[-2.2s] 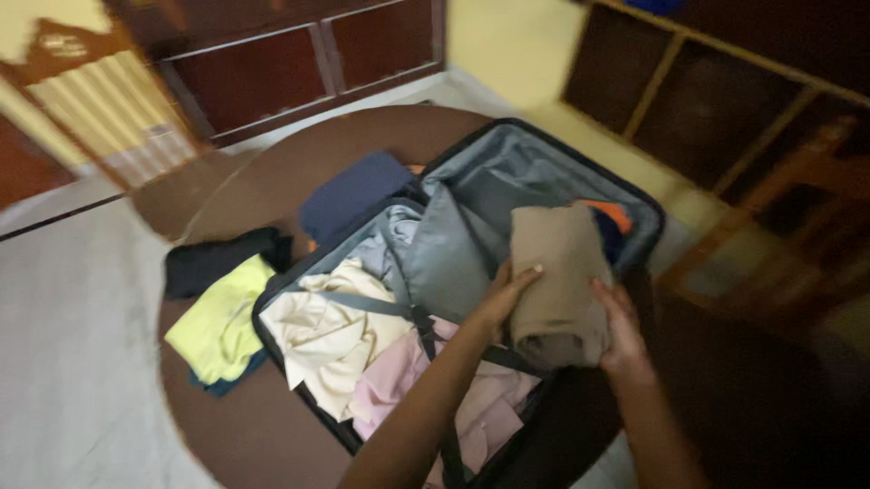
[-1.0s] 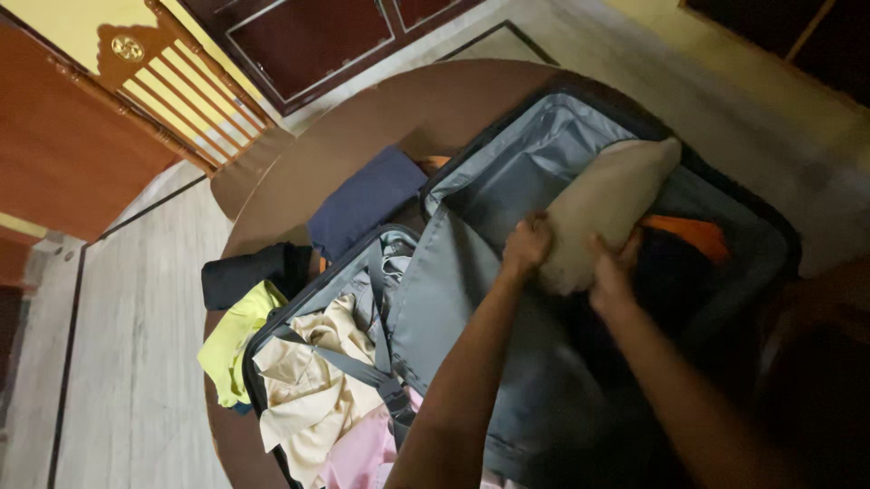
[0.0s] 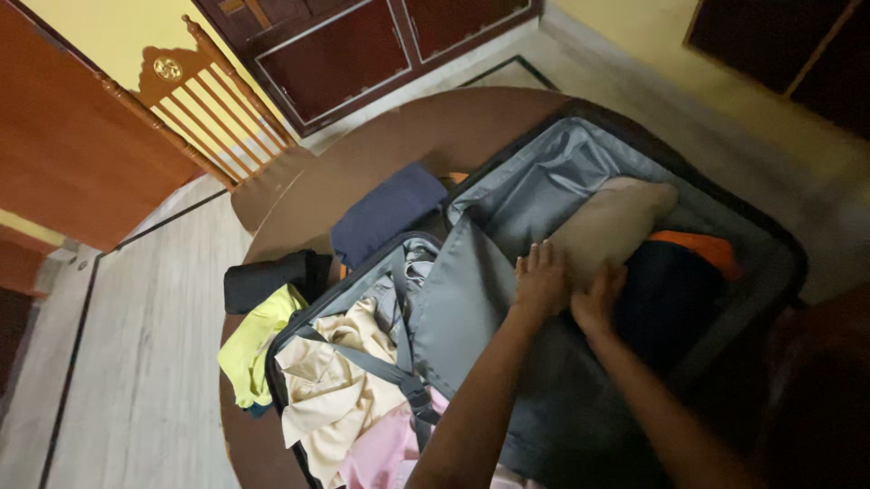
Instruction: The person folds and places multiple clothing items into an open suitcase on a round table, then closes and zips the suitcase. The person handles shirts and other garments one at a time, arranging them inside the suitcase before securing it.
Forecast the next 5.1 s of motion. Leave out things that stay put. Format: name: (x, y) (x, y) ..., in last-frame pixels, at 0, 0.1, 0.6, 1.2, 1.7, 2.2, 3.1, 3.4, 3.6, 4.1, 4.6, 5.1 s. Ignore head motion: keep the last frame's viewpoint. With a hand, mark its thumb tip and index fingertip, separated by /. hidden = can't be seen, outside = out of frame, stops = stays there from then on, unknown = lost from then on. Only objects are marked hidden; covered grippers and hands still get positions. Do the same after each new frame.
rolled slate-blue garment: (389, 212) (389, 212) (389, 212) (389, 212) (389, 212) (389, 212) (389, 212) (389, 212) (389, 212) (388, 222) (369, 241) (336, 267)
left hand: (563, 280)/(559, 247) (564, 278)/(561, 247) (532, 309)/(527, 277) (399, 372)/(399, 336) (328, 410)/(335, 382) (207, 384)/(217, 356) (241, 293)/(257, 278) (300, 258)/(314, 246) (335, 253)/(349, 236) (349, 197)/(369, 183) (354, 210)/(373, 219) (303, 228)/(340, 222)
right hand: (579, 281)/(609, 254) (573, 280)/(606, 255) (535, 314)/(558, 277) (415, 359)/(427, 319) (320, 410)/(335, 374) (221, 376)/(239, 335) (245, 298)/(260, 285) (273, 267)/(285, 269) (312, 246)/(334, 243) (384, 238)/(402, 245) (355, 225)/(370, 238) (326, 261)/(341, 257)

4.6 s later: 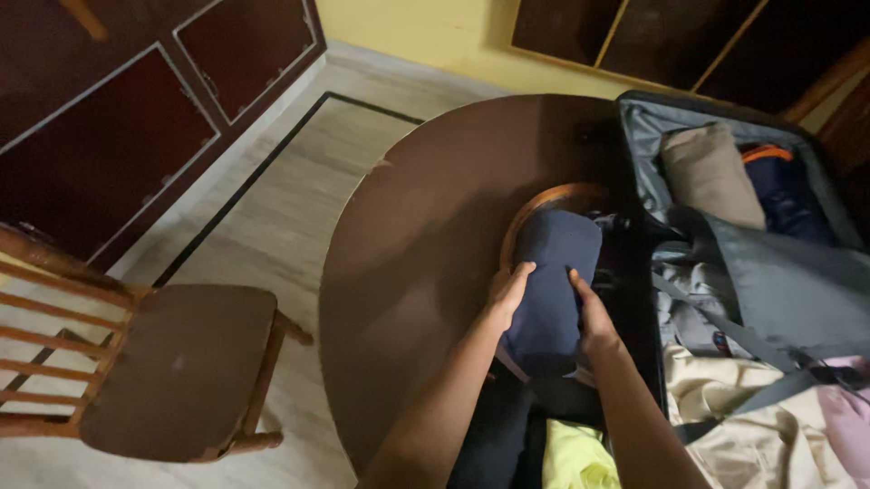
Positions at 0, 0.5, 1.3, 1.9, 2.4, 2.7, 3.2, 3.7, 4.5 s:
rolled slate-blue garment: (552, 288) (668, 310) outside outside outside outside (798, 187) (692, 153) (610, 142)
left hand: (532, 263)/(519, 268) (672, 281)/(618, 265) outside outside outside outside (823, 169)/(762, 176) (711, 145)/(669, 152) (616, 158)/(595, 145)
right hand: (573, 271)/(555, 283) (715, 298)/(672, 294) outside outside outside outside (865, 156)/(820, 165) (736, 129)/(700, 139) (619, 151)/(601, 166)

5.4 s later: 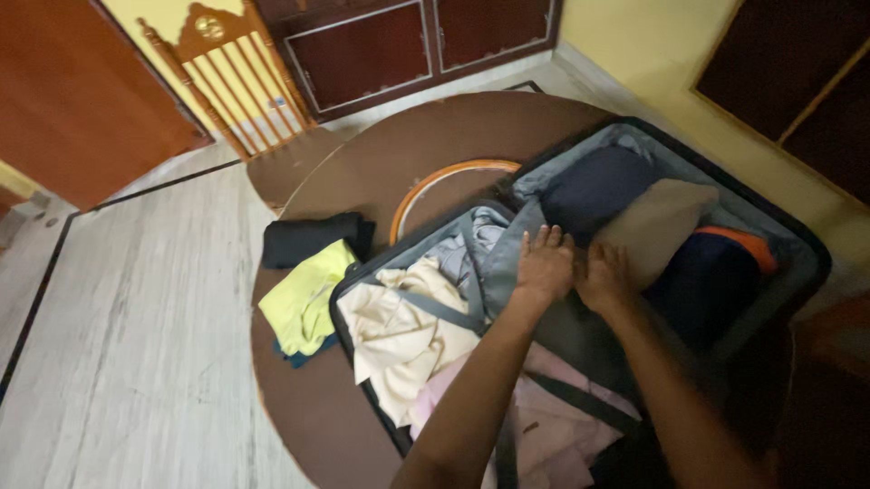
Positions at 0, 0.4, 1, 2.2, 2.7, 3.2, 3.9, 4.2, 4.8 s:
rolled black garment: (315, 239) (315, 239) (315, 239) (315, 239) (315, 239) (316, 250) (291, 227) (278, 228) (295, 364)
left hand: (568, 259)/(566, 234) (512, 302)/(509, 273) (358, 335)/(361, 300) (211, 303)/(222, 277) (261, 248)/(273, 236) (299, 236)/(316, 223) (279, 198)/(309, 217) (256, 196)/(297, 214) (276, 326)/(328, 326)
right hand: (576, 261)/(591, 245) (516, 297)/(535, 269) (365, 329)/(376, 297) (216, 298)/(238, 280) (265, 256)/(273, 263) (315, 261)/(324, 275) (283, 225)/(297, 230) (273, 229)/(287, 231) (281, 377)/(304, 373)

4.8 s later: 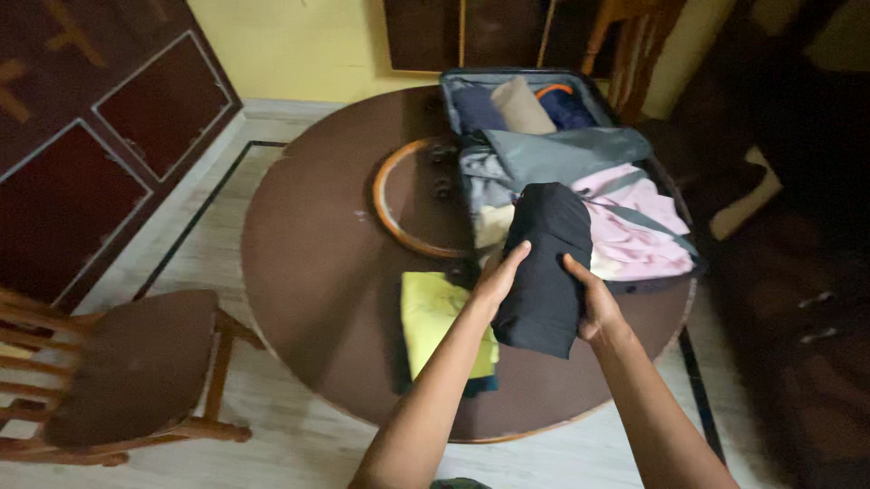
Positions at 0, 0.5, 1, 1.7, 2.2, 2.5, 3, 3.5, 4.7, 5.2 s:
rolled black garment: (544, 269) (620, 245) (690, 210) (711, 154) (677, 113) (615, 120) (557, 124) (567, 93) (556, 54) (549, 91)
left hand: (527, 244)/(517, 245) (608, 216)/(590, 232) (683, 177)/(658, 190) (710, 126)/(677, 140) (675, 87)/(649, 108) (615, 95)/(596, 113) (561, 99)/(540, 121) (554, 107)/(534, 108) (590, 102)/(567, 86) (568, 110)/(558, 106)
right hand: (568, 257)/(551, 268) (649, 228)/(622, 240) (723, 189)/(691, 203) (745, 127)/(712, 146) (709, 81)/(684, 101) (637, 90)/(616, 113) (575, 103)/(563, 121) (586, 61)/(570, 79) (576, 26)/(567, 38) (565, 67)/(552, 64)

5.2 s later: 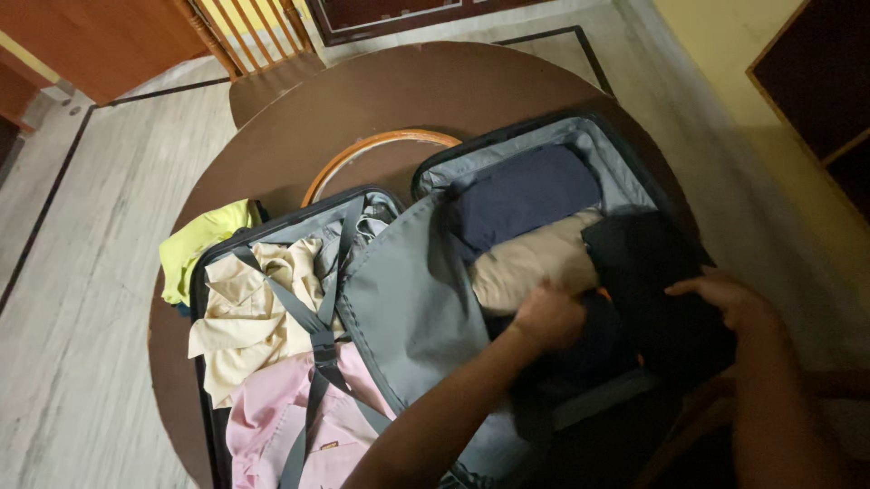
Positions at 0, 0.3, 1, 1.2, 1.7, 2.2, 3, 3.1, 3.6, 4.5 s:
rolled black garment: (657, 293) (630, 288) (632, 274) (626, 274) (607, 253) stops
rolled navy garment with orange trim: (571, 340) (553, 321) stops
left hand: (567, 327)/(576, 309) (525, 287)/(546, 270) (520, 294)/(537, 271) (523, 293)/(538, 270) (522, 310)/(527, 278) (467, 310)/(479, 274) (305, 311)/(307, 270) (259, 317)/(262, 276) (155, 331)/(167, 297) (105, 275)/(120, 242)
right hand: (662, 293)/(701, 273) (647, 282)/(679, 262) (590, 261)/(612, 233) (588, 265)/(609, 234) (541, 274)/(564, 248) (478, 307)/(497, 268) (320, 305)/(341, 265) (278, 308)/(301, 272) (183, 324)/(204, 288) (131, 268)/(153, 249)

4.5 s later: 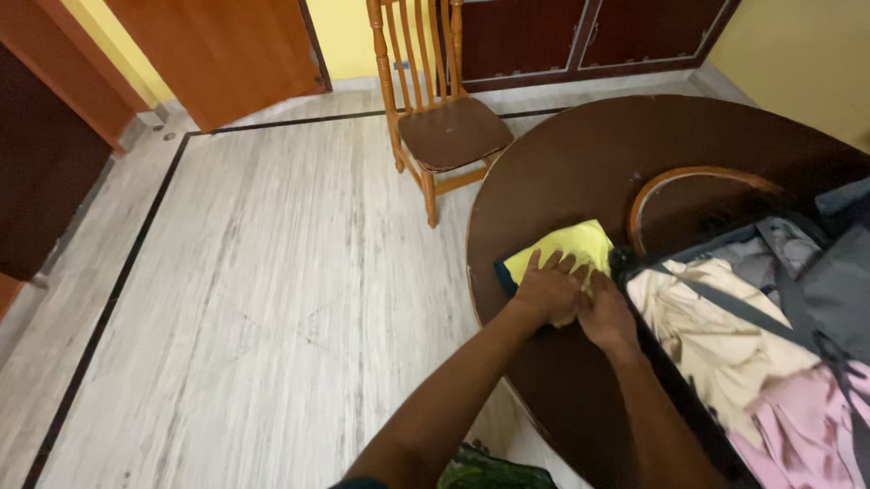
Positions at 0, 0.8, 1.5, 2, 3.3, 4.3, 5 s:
folded neon-yellow garment: (561, 258) (572, 275) (574, 261) (611, 245) outside outside outside
left hand: (582, 300)/(584, 265) (566, 256)/(561, 235) (596, 244)/(603, 243) (628, 222)/(647, 217) outside outside outside
right hand: (579, 294)/(593, 274) (564, 271)/(588, 268) (587, 254)/(596, 262) (661, 264)/(634, 249) outside outside outside

